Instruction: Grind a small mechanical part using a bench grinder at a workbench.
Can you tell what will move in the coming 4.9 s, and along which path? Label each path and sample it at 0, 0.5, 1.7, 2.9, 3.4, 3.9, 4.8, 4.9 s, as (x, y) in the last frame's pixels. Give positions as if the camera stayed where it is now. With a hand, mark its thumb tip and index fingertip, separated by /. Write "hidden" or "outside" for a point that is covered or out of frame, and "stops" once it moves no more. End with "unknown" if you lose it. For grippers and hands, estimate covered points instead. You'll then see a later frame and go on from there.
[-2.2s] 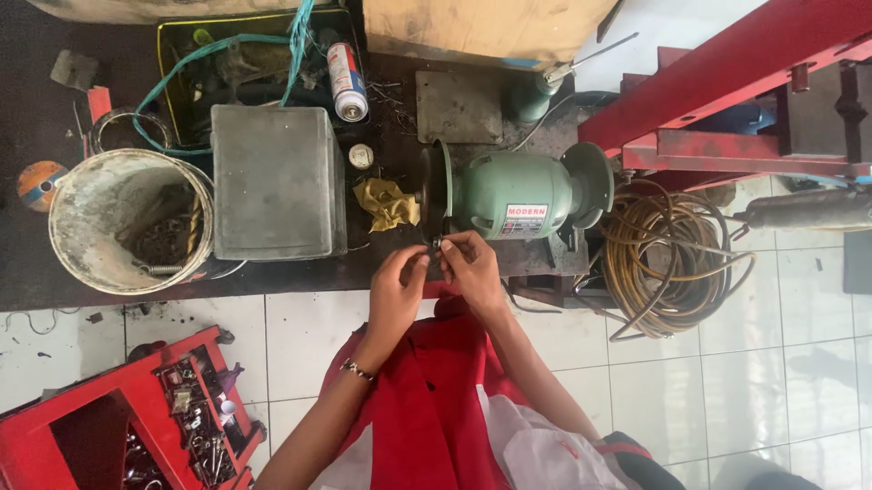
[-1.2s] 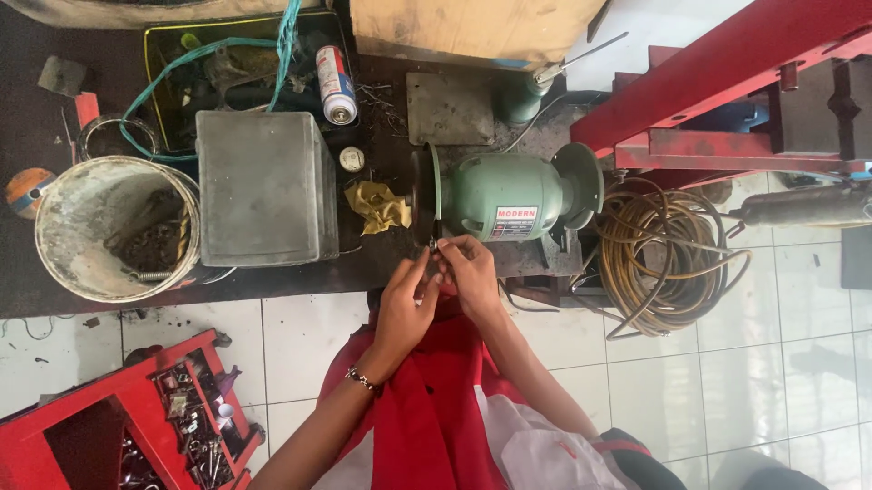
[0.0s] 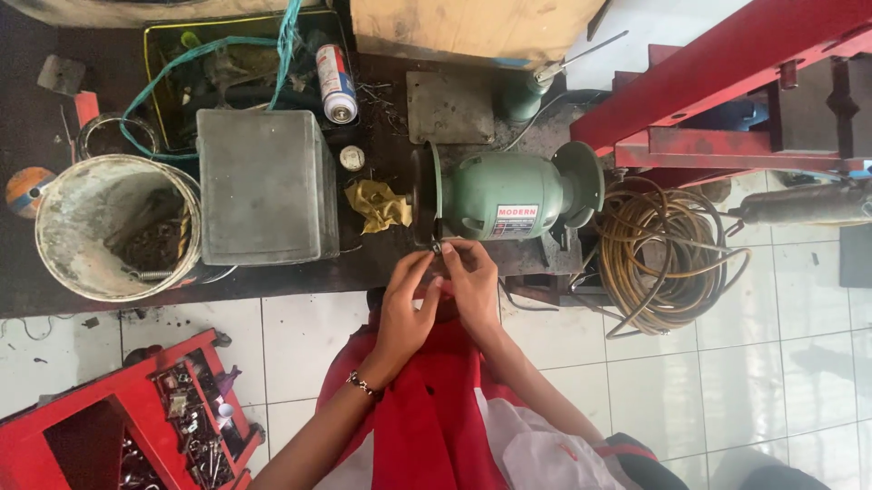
left hand: (437, 279)/(430, 253) (427, 284)/(426, 252) (429, 286)/(424, 254) (405, 283)/(404, 258) stops
right hand: (448, 248)/(446, 243) (433, 259)/(441, 243) (439, 255)/(443, 241) (436, 254)/(443, 249) (436, 255)/(442, 248) (432, 259)/(438, 250) (435, 253)/(444, 249) (436, 252)/(445, 248)

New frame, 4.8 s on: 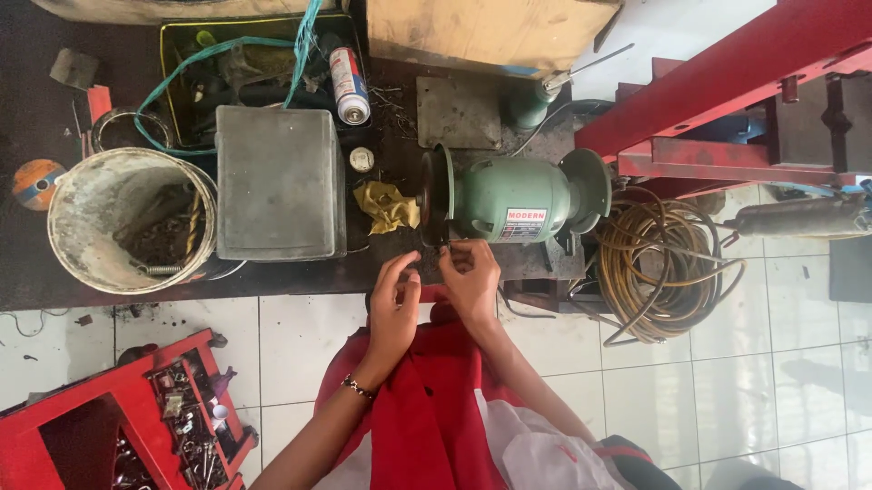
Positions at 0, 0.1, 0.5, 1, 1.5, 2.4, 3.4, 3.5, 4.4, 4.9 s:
left hand: (416, 278)/(416, 255) (417, 278)/(416, 256) (421, 273)/(419, 251) (423, 260)/(422, 238) (435, 250)/(437, 228) (434, 255)/(433, 236) (449, 223)/(459, 191) (447, 222)/(457, 192) (430, 218)/(452, 194) (426, 221)/(452, 195)

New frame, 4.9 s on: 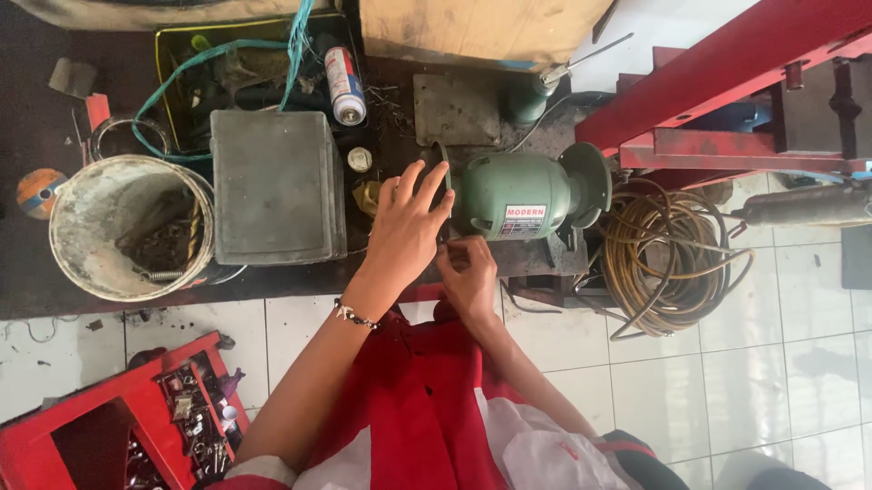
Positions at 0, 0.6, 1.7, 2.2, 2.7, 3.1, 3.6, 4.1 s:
small round metal part: (444, 242) (448, 240) (449, 243) (471, 285) (462, 308) (461, 310) (462, 305) (454, 296)
left hand: (422, 223)/(447, 196) (425, 223)/(449, 194) (426, 232)/(438, 200) (462, 299)/(459, 272) (457, 316)/(460, 288) (461, 321)/(452, 293) (457, 316)/(456, 292) (443, 305)/(448, 286)
right hand: (441, 249)/(450, 245) (447, 244)/(454, 241) (459, 250)/(457, 237) (482, 290)/(469, 277) (469, 317)/(469, 286) (468, 320)/(467, 292) (467, 314)/(465, 269) (453, 310)/(462, 280)

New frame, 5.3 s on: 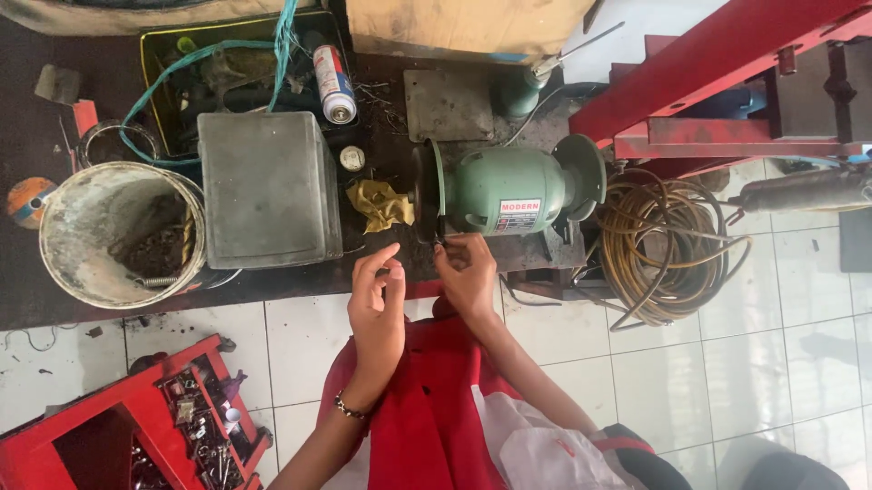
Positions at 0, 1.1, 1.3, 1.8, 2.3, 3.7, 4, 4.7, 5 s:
left hand: (399, 274)/(397, 249) (416, 244)/(416, 225) (416, 245)/(417, 227) (413, 246)/(414, 229) stops

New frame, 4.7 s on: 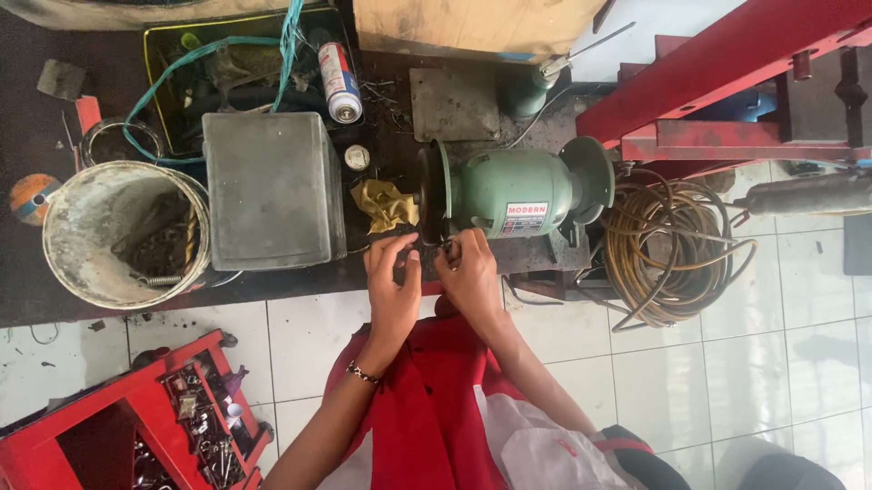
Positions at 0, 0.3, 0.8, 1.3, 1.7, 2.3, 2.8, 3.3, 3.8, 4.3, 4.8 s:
small round metal part: (447, 246) (447, 246) (445, 247) (446, 244) (445, 246) (444, 248) (444, 248) (444, 246) (446, 240) (452, 260) (469, 299)
left hand: (417, 253)/(418, 236) (418, 253)/(418, 236) (418, 253)/(418, 236) (417, 255)/(418, 236) (416, 254)/(417, 237) (416, 255)/(416, 236) (417, 255)/(416, 238) (417, 256)/(417, 238) (417, 258)/(417, 240) (428, 273)/(425, 250) (462, 310)/(457, 283)
right hand: (440, 252)/(457, 252) (440, 253)/(457, 253) (438, 252)/(456, 251) (439, 249)/(457, 243) (441, 252)/(458, 243) (438, 254)/(453, 241) (437, 254)/(453, 240) (439, 248)/(455, 239) (437, 244)/(457, 241) (463, 272)/(489, 264) (480, 311)/(480, 267)

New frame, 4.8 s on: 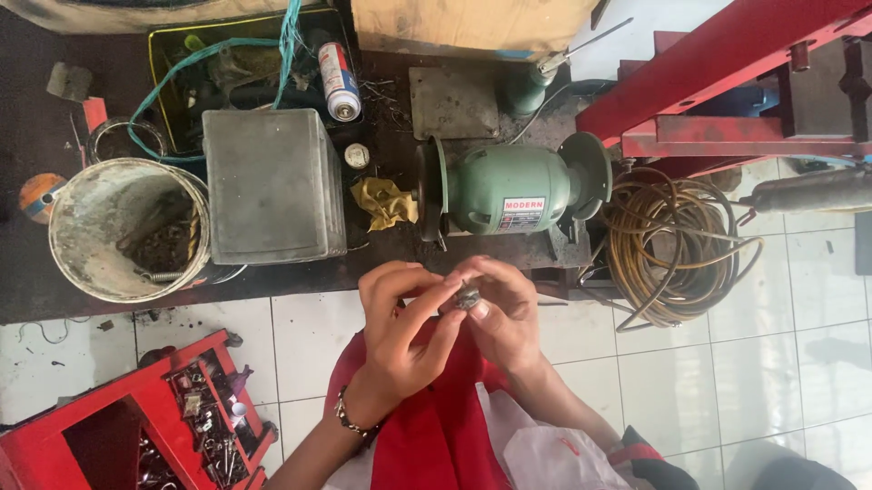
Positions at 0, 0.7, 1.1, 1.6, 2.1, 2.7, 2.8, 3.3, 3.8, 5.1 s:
small round metal part: (466, 297) (460, 286) (458, 280) (459, 277) (452, 279) (446, 279) (444, 278) (444, 273) (448, 272) (467, 306)
left hand: (458, 307)/(453, 280) (450, 297)/(448, 283) (440, 288)/(437, 281) (445, 289)/(451, 274) (437, 286)/(436, 276) (430, 282)/(432, 269) (428, 282)/(430, 268) (433, 281)/(431, 268) (435, 287)/(434, 272) (470, 325)/(469, 282)
right hand: (477, 309)/(477, 265) (470, 299)/(460, 269) (468, 297)/(460, 263) (472, 289)/(457, 259) (460, 294)/(444, 263) (451, 296)/(445, 264) (449, 296)/(442, 265) (449, 292)/(444, 261) (449, 292)/(453, 261) (485, 313)/(462, 278)

